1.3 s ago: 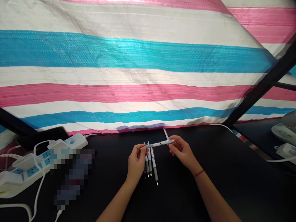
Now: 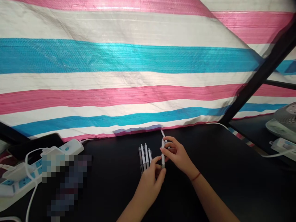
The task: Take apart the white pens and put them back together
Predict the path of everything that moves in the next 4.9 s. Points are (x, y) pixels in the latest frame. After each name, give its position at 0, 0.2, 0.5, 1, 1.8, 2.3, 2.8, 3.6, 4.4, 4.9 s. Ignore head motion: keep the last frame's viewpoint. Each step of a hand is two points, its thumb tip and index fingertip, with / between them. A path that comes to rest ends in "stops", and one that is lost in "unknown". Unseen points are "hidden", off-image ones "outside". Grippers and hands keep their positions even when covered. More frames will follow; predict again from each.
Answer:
white pen with grey grip: (163, 157) (163, 159) (163, 160) (163, 162) (163, 162) (162, 162) (162, 162) (148, 152) (164, 141) (163, 140)
left hand: (164, 171)/(164, 160) (163, 169)/(163, 159) (164, 169)/(164, 156) (165, 171)/(163, 152) (163, 170)/(163, 153) (163, 168)/(162, 153) (163, 168)/(163, 154) (152, 157)/(152, 151) (153, 166)/(151, 167) (151, 166)/(153, 169)
right hand: (163, 150)/(163, 140) (163, 151)/(163, 141) (163, 151)/(162, 141) (164, 151)/(162, 142) (163, 151)/(162, 141) (163, 152)/(162, 142) (162, 151)/(162, 141) (155, 160)/(152, 162) (171, 145)/(171, 150) (164, 146)/(163, 148)

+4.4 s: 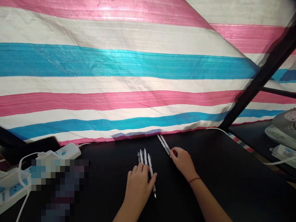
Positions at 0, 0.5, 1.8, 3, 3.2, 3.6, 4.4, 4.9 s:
white pen with grey grip: (152, 173) (155, 167) (154, 159) (153, 154) (154, 155) (154, 153) (155, 154) (170, 139)
left hand: (153, 173)/(150, 174) (151, 173)/(153, 176) (147, 162)/(148, 165) (141, 155)/(142, 152) (141, 155)/(142, 153) (140, 154)/(142, 152) (139, 153)/(141, 152) (130, 150)/(132, 150)
right hand: (171, 151)/(171, 156) (164, 152)/(163, 153) (165, 153)/(165, 155) (168, 148)/(167, 153) (167, 148)/(169, 154) (168, 149)/(168, 151) (167, 148)/(170, 156) (177, 143)/(178, 144)

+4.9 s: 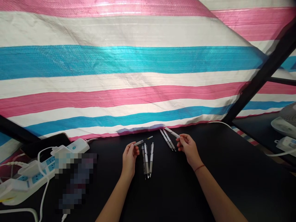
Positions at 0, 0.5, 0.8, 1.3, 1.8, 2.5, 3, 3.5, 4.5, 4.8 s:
white pen with grey grip: (172, 133) (169, 141) (169, 141) (166, 142) (167, 143) (163, 144) (159, 145) (158, 145) stops
left hand: (134, 144)/(136, 143) (135, 144)/(136, 143) (137, 144)/(137, 144) (138, 145)/(140, 147) (139, 145)/(141, 145) (143, 146)/(144, 146) (147, 148)/(148, 148) (147, 149)/(148, 148) (144, 147)/(145, 148) (144, 148)/(145, 148)
right hand: (179, 136)/(180, 137) (178, 136)/(178, 143) (178, 136)/(178, 144) (175, 137)/(176, 145) (177, 137)/(175, 139) (174, 138)/(172, 139) (173, 138)/(171, 140) (173, 138)/(170, 140) (168, 143)/(167, 141) (169, 141)/(170, 148)

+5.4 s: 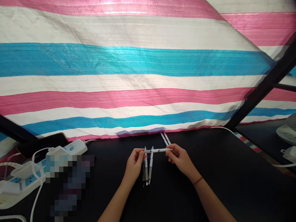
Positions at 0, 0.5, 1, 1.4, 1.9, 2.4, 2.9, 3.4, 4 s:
white pen with grey grip: (157, 150) (156, 149) (156, 151) (156, 152) (156, 154) (157, 151) (164, 154) (167, 162) (167, 164)
left hand: (144, 152)/(145, 152) (143, 151)/(144, 151) (143, 151)/(144, 152) (143, 151)/(145, 152) (144, 152)/(145, 153) (143, 151)/(145, 153) (156, 164)/(156, 165) (167, 172)/(169, 166) (169, 174)/(171, 169)
right hand: (167, 151)/(167, 152) (167, 151)/(168, 146) (167, 152)/(166, 153) (166, 153)/(165, 154) (166, 152)/(165, 155) (166, 153)/(165, 148) (174, 146)/(173, 137) (168, 150)/(167, 142) (166, 153)/(165, 146)

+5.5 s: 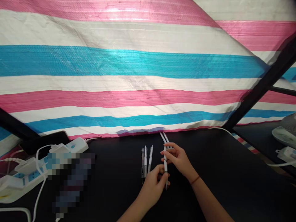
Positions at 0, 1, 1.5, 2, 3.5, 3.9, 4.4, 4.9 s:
white pen with grey grip: (166, 165) (166, 165) (148, 153) (170, 140) stops
white pen with grey grip: (150, 162) (150, 162) (150, 162) (150, 162) (157, 160) (159, 159) (161, 158) (158, 157)
left hand: (168, 173)/(170, 170) (169, 173)/(171, 171) (153, 160)/(153, 156) (151, 159)/(153, 157) (154, 165)/(154, 165) (153, 161)/(155, 163) (154, 161)/(156, 162) (150, 159)/(153, 162)
right hand: (165, 152)/(164, 147) (166, 152)/(164, 146) (158, 164)/(154, 161) (173, 146)/(172, 148) (173, 146)/(172, 148) (167, 149)/(167, 152) (171, 144)/(176, 156) (169, 146)/(173, 157)

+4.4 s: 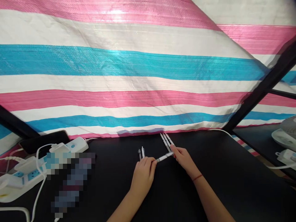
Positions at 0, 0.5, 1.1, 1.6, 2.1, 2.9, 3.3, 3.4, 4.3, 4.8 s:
white pen with grey grip: (161, 158) (159, 157) (159, 156) (159, 156) (159, 156) (161, 159) (159, 156) (159, 157) (159, 156) (159, 151)
left hand: (155, 162)/(156, 163) (151, 159)/(153, 163) (150, 158)/(153, 164) (151, 158)/(153, 165) (153, 161)/(154, 163) (156, 164)/(155, 167) (153, 160)/(155, 159) (153, 161)/(155, 160) (151, 159)/(154, 162) (147, 156)/(149, 150)
right hand: (172, 145)/(177, 157) (170, 147)/(173, 157) (170, 148)/(168, 152) (170, 149)/(170, 154) (169, 148)/(171, 157) (170, 149)/(172, 157) (169, 147)/(168, 155) (169, 148)/(170, 158) (168, 152)/(167, 155) (173, 144)/(172, 149)

